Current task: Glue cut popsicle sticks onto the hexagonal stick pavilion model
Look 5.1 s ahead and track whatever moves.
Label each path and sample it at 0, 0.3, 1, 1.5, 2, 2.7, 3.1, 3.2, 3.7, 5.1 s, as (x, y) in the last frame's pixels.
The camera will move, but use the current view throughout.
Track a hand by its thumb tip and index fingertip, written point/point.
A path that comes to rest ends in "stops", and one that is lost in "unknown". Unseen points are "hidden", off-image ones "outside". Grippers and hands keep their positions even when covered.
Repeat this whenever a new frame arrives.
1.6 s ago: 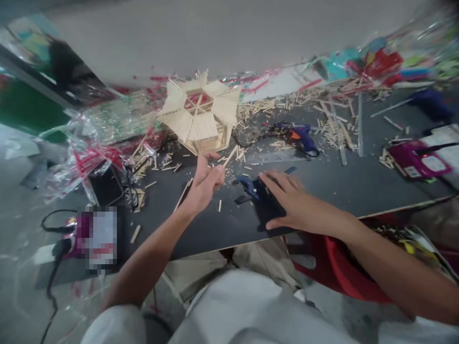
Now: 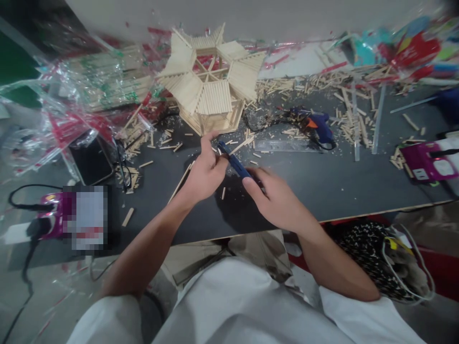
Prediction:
blue ratchet cutter: (237, 165) (237, 165) (235, 165) (245, 195) (243, 206) (268, 194) (283, 174) stops
thin wooden stick: (238, 147) (239, 147) (238, 148) (236, 185) (236, 197) (210, 201) (185, 181) (187, 174) (196, 168) hidden
left hand: (221, 159)/(219, 135) (220, 158)/(219, 137) (222, 163)/(215, 135) (228, 198)/(216, 162) (226, 213)/(214, 179) (214, 198)/(212, 183) (217, 172)/(223, 174) (216, 169)/(223, 173) (222, 169)/(229, 162) (237, 134)/(237, 106)
right hand: (243, 178)/(238, 174) (242, 176)/(246, 190) (241, 175)/(252, 194) (247, 197)/(267, 226) (250, 212)/(267, 236) (270, 200)/(283, 212) (283, 184)/(304, 178) (284, 183)/(304, 176) (282, 184)/(305, 169) (261, 110)/(265, 118)

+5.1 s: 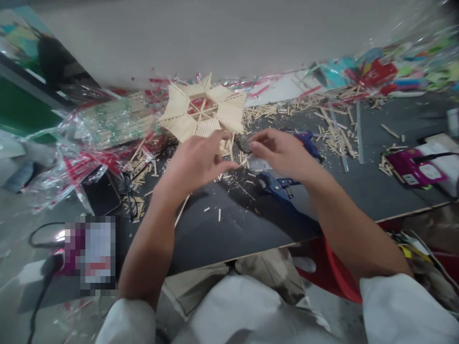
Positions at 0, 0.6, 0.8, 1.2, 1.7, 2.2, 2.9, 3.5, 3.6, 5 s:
blue hot glue gun: (307, 141) (304, 135) (314, 98) (259, 83) (249, 96) (249, 95) (250, 92) (254, 86) (252, 88) (302, 98)
left hand: (231, 163)/(228, 140) (177, 135)/(163, 116) (177, 135)/(162, 116) (184, 139)/(171, 120) (187, 142)/(175, 124) (187, 143)/(176, 124) (187, 144)/(175, 125) (185, 146)/(174, 127) (187, 144)/(175, 127) (192, 163)/(191, 139)
right hand: (249, 141)/(254, 145) (300, 135)/(309, 139) (301, 113)/(318, 115) (264, 105)/(265, 91) (260, 113)/(253, 96) (255, 113)/(253, 94) (259, 110)/(255, 90) (260, 107)/(255, 92) (260, 107)/(254, 93) (285, 119)/(303, 111)

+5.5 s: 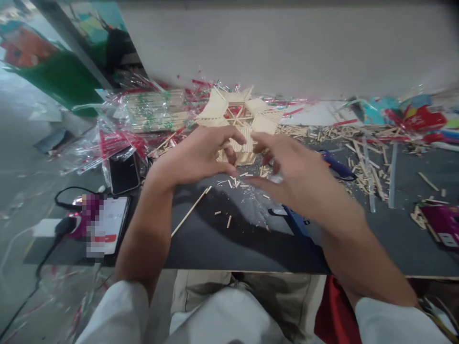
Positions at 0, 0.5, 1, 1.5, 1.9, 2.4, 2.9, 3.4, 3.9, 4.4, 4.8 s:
short cut stick piece: (231, 149) (246, 153) (254, 149) (256, 143) (254, 140) stops
left hand: (230, 170)/(243, 150) (257, 184)/(253, 151) (261, 153)/(253, 137) (256, 146)/(249, 127) (236, 136)/(240, 130) (244, 146)/(254, 133) (243, 148)/(253, 137) (243, 152)/(251, 134) stops
right hand: (249, 175)/(245, 145) (252, 169)/(242, 163) (252, 164)/(244, 138) (259, 154)/(256, 139) (256, 151)/(253, 135) (255, 149)/(250, 137) (255, 150)/(249, 137) (253, 148)/(250, 137) (252, 150)/(249, 130) (251, 148)/(249, 133) (252, 151)/(253, 136)

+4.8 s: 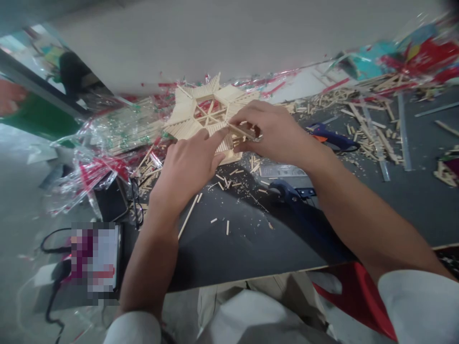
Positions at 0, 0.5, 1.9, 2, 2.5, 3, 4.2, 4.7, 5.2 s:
left hand: (222, 153)/(226, 130) (223, 152)/(225, 130) (226, 153)/(229, 138) (225, 153)/(229, 138) (220, 150)/(223, 144) (221, 151)/(224, 144) (219, 151)/(221, 140) (210, 141)/(218, 154) (243, 146)/(254, 161)
right hand: (231, 148)/(228, 132) (231, 147)/(235, 143) (233, 146)/(232, 143) (234, 145)/(232, 143) (231, 146)/(230, 145) (230, 144)/(229, 144) (250, 136)/(246, 117) (294, 117)/(301, 113) (255, 124)/(252, 129)

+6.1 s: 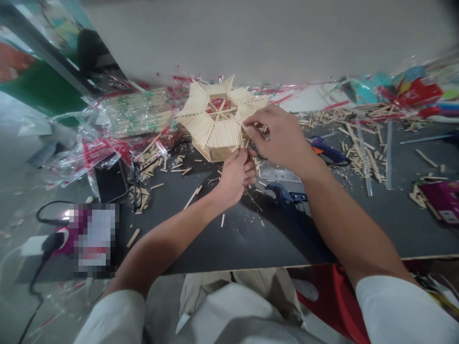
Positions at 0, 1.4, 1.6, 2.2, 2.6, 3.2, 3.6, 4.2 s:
blue ratchet cutter: (288, 201) (288, 201) (288, 201) (292, 208) (291, 203) (260, 207) (251, 204) (250, 210)
thin wooden stick: (242, 142) (244, 140) (246, 144) (250, 168) (245, 179) (247, 179) (250, 183) hidden
left hand: (248, 147)/(252, 157) (245, 148)/(238, 156) (247, 152)/(243, 157) (245, 181)/(245, 169) (240, 192)/(241, 176) (239, 191)/(238, 171) (242, 195)/(238, 175) (241, 207)/(228, 177)
right hand: (250, 129)/(241, 130) (250, 129)/(243, 130) (249, 128)/(243, 126) (283, 228)/(295, 189) (295, 218)/(300, 193) (269, 218)/(275, 231) (259, 214)/(267, 229) (256, 212)/(272, 244)

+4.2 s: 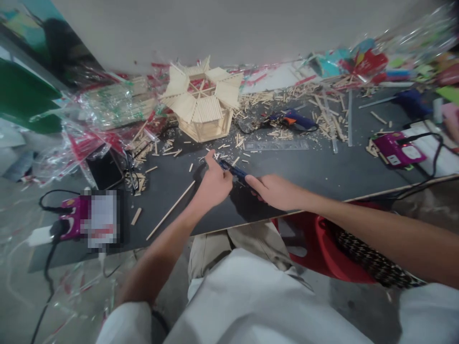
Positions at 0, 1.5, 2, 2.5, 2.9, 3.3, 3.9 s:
blue ratchet cutter: (237, 173) (270, 167) (272, 165) (272, 164) (259, 173) (242, 178) (242, 178)
blue hot glue gun: (297, 120) (297, 120) (297, 120) (297, 120) (297, 120) (297, 120) (298, 104)
short cut stick piece: hidden (190, 91) (194, 80) (198, 69) (159, 87) (150, 92) (149, 92)
left hand: (230, 175)/(216, 152) (189, 97)/(194, 102) (209, 83)/(207, 84) (200, 81)/(200, 86) (176, 96)/(173, 99) (170, 99)/(170, 105) (173, 101)/(173, 105)
right hand: (242, 175)/(259, 200) (268, 176)/(284, 158) (269, 176)/(284, 157) (269, 176)/(283, 157) (260, 185)/(268, 168) (259, 156)/(266, 141) (293, 109)/(304, 115)

